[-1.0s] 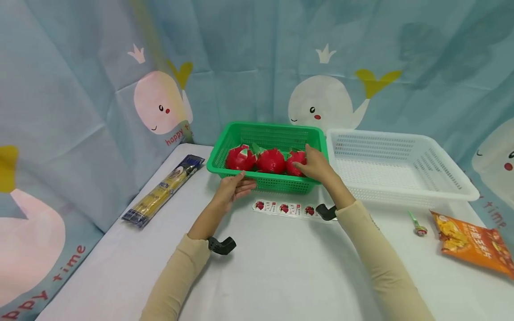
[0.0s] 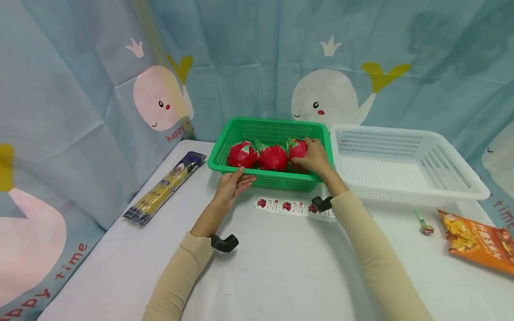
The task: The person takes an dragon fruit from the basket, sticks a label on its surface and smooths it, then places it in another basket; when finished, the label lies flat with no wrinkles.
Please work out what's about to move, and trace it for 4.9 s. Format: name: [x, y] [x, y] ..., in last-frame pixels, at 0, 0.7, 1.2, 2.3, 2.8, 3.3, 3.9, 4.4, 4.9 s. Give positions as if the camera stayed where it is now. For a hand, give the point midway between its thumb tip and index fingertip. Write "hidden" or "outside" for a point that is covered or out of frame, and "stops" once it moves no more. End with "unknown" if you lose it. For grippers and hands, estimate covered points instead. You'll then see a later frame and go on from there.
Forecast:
red dragon fruit: [299, 152] [315, 162] [308, 236] [308, 243] stops
white label backing strip: [304, 208] [304, 208] [304, 208] [304, 208] [305, 207] [309, 207] [315, 207] [322, 213] [322, 211]
dragon fruit sticker label: [267, 204] [267, 204] [267, 204] [267, 204] [268, 200] [270, 200] [280, 199] [292, 204] [296, 200]
dragon fruit sticker label: [292, 207] [292, 207] [292, 207] [292, 207] [293, 205] [296, 205] [306, 206] hidden hidden
left hand: [240, 171] [240, 169] [240, 169] [240, 167] [250, 178] [257, 192] [266, 193] [280, 194] [278, 193]
right hand: [294, 148] [310, 163] [303, 240] [326, 201] [326, 211] [332, 214] [324, 204] [286, 198] [291, 196]

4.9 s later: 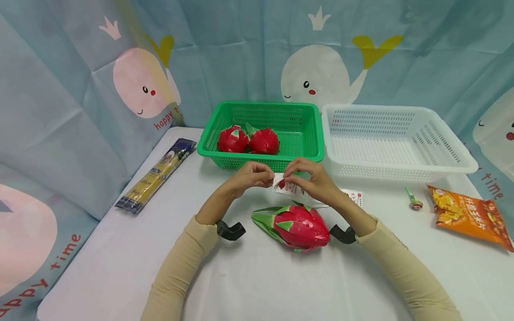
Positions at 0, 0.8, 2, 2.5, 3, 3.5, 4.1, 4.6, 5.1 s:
dragon fruit sticker label: [286, 185] [296, 183] [314, 228] [315, 229] [314, 228] [311, 229] [312, 229] [311, 230] [304, 228]
left hand: [268, 178] [281, 172] [294, 235] [295, 239] [302, 232] [302, 231] [299, 231] [264, 178] [239, 156]
right hand: [281, 181] [290, 172] [320, 219] [316, 219] [316, 219] [321, 231] [318, 238] [317, 216] [284, 222]

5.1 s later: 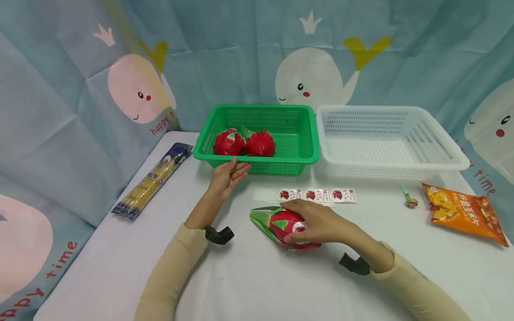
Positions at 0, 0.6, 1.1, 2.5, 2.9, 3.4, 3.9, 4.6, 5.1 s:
red dragon fruit: [292, 227] [304, 213] [374, 148] [404, 151] [409, 151] stops
red dragon fruit: [259, 144] [259, 144] [259, 144] [259, 144] [259, 144] [259, 144] [256, 143] [263, 143] [280, 134]
dragon fruit sticker label: [300, 228] [317, 218] [385, 157] [407, 154] [415, 153] stops
left hand: [234, 158] [233, 159] [233, 158] [234, 159] [234, 160] [225, 157] [217, 157] stops
right hand: [280, 223] [294, 205] [374, 132] [403, 135] [343, 121] [275, 128] [253, 136] [259, 138] [278, 128]

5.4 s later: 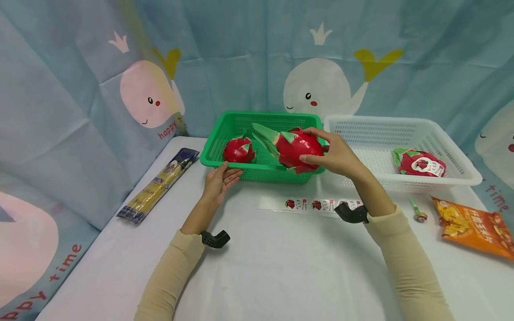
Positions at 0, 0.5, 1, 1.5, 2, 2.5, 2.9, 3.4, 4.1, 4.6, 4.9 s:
red dragon fruit: [296, 150] [302, 218] [294, 236] stops
dragon fruit sticker label: [296, 204] [296, 204] [296, 204] [296, 204] [296, 203] [298, 202] [301, 205] [309, 199] [320, 187] [313, 199] [307, 198]
left hand: [224, 163] [224, 163] [224, 163] [224, 162] [225, 162] [254, 187] [261, 191] [270, 180] [257, 185] [289, 190] [295, 192]
right hand: [297, 146] [307, 215] [296, 237] [311, 209] [316, 205] [319, 208] [320, 208] [301, 193] [317, 180] [304, 191] [308, 184]

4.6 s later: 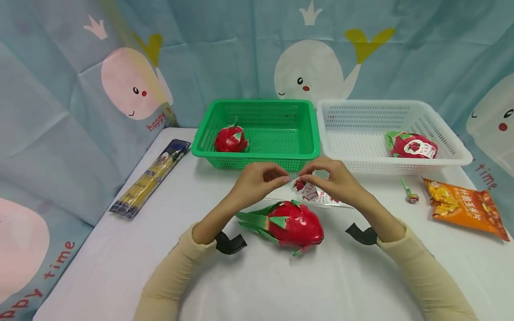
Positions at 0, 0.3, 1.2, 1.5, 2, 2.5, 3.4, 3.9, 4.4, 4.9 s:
dragon fruit sticker label: [306, 187] [300, 187] [308, 224] [307, 224] [306, 225] [306, 224] [307, 224] [306, 225] [302, 225] [299, 223]
left hand: [282, 180] [288, 181] [291, 230] [287, 226] [300, 226] [293, 231] [300, 229] [278, 198] [235, 164] [221, 156]
right hand: [298, 180] [301, 173] [311, 214] stops

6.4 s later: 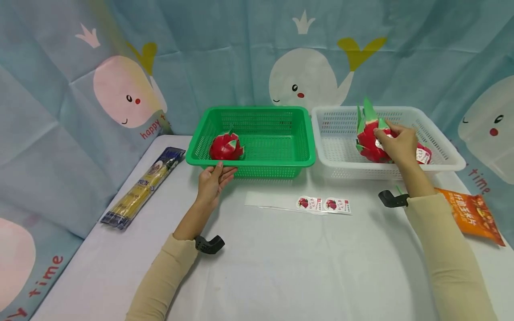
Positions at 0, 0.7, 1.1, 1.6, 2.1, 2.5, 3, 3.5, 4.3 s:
red dragon fruit: [374, 138] [370, 150] stops
red dragon fruit: [226, 147] [226, 147] [226, 147] [226, 147] [229, 147] [247, 144] [250, 144] [269, 139] [279, 228]
dragon fruit sticker label: [383, 141] [376, 150] stops
left hand: [217, 163] [217, 163] [225, 167] [210, 138] [219, 143] [239, 143] [241, 141] [260, 143] [276, 228]
right hand: [380, 122] [365, 138] [379, 137] [383, 169] [387, 167] [390, 161] [388, 163] [388, 164] [340, 190]

